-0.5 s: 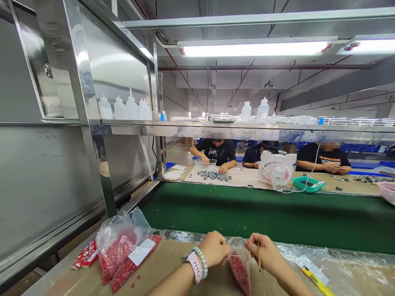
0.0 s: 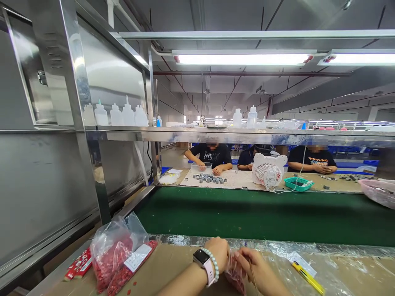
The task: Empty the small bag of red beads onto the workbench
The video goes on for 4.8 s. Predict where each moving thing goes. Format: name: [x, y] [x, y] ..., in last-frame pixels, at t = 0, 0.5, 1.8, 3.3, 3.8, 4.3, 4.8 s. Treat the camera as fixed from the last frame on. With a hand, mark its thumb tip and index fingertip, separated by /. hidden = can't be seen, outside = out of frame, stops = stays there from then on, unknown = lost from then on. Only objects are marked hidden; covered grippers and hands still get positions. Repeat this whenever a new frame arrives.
small clear bag of red beads: [235, 270] [242, 248] outside outside outside outside outside
thin wooden stick with purple tip: [254, 277] [277, 271] outside outside outside outside outside
left hand: [232, 260]/[228, 253] [246, 260]/[248, 244] outside outside outside outside outside
right hand: [233, 251]/[238, 266] [258, 242]/[242, 241] [283, 283]/[281, 283] [284, 284]/[281, 280] [290, 284]/[287, 285] [292, 284]/[289, 287] [293, 282]/[290, 287]

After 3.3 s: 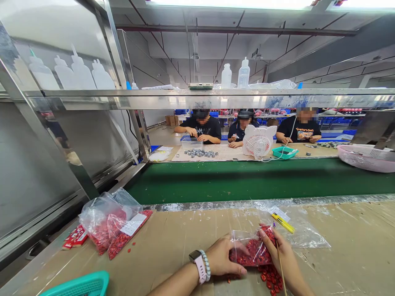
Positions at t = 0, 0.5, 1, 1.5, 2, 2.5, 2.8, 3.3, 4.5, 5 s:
small clear bag of red beads: [253, 248] [256, 248] [257, 249] [258, 249] [259, 248] [260, 248] [262, 246] [260, 249] [258, 239] [260, 241]
thin wooden stick with purple tip: [280, 261] [285, 262] [287, 262] [289, 263] [290, 263] [294, 263] [297, 263] [293, 262] [290, 255] [292, 257]
left hand: [246, 268]/[245, 253] [243, 263]/[240, 253] [243, 267]/[240, 258] [244, 265]/[242, 254] [244, 264]/[242, 252] [244, 261]/[241, 251] [246, 254]/[242, 250] [246, 267]/[243, 257] [238, 251]/[234, 246] [239, 252]/[236, 247]
right hand: [261, 231]/[258, 229] [265, 231]/[263, 231] [267, 231]/[264, 233] [268, 229]/[265, 232] [269, 230]/[266, 233] [271, 230]/[267, 232] [274, 231]/[269, 232] [271, 229]/[267, 233] [270, 226]/[266, 228] [272, 227]/[268, 231]

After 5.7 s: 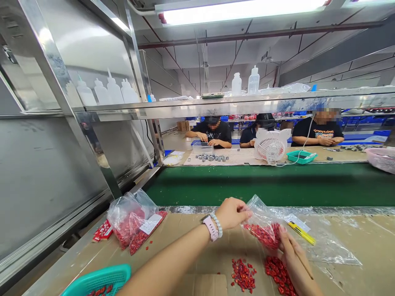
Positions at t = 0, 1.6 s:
small clear bag of red beads: [264, 226] [227, 215]
left hand: [253, 217]/[249, 216] [230, 207]/[228, 206]

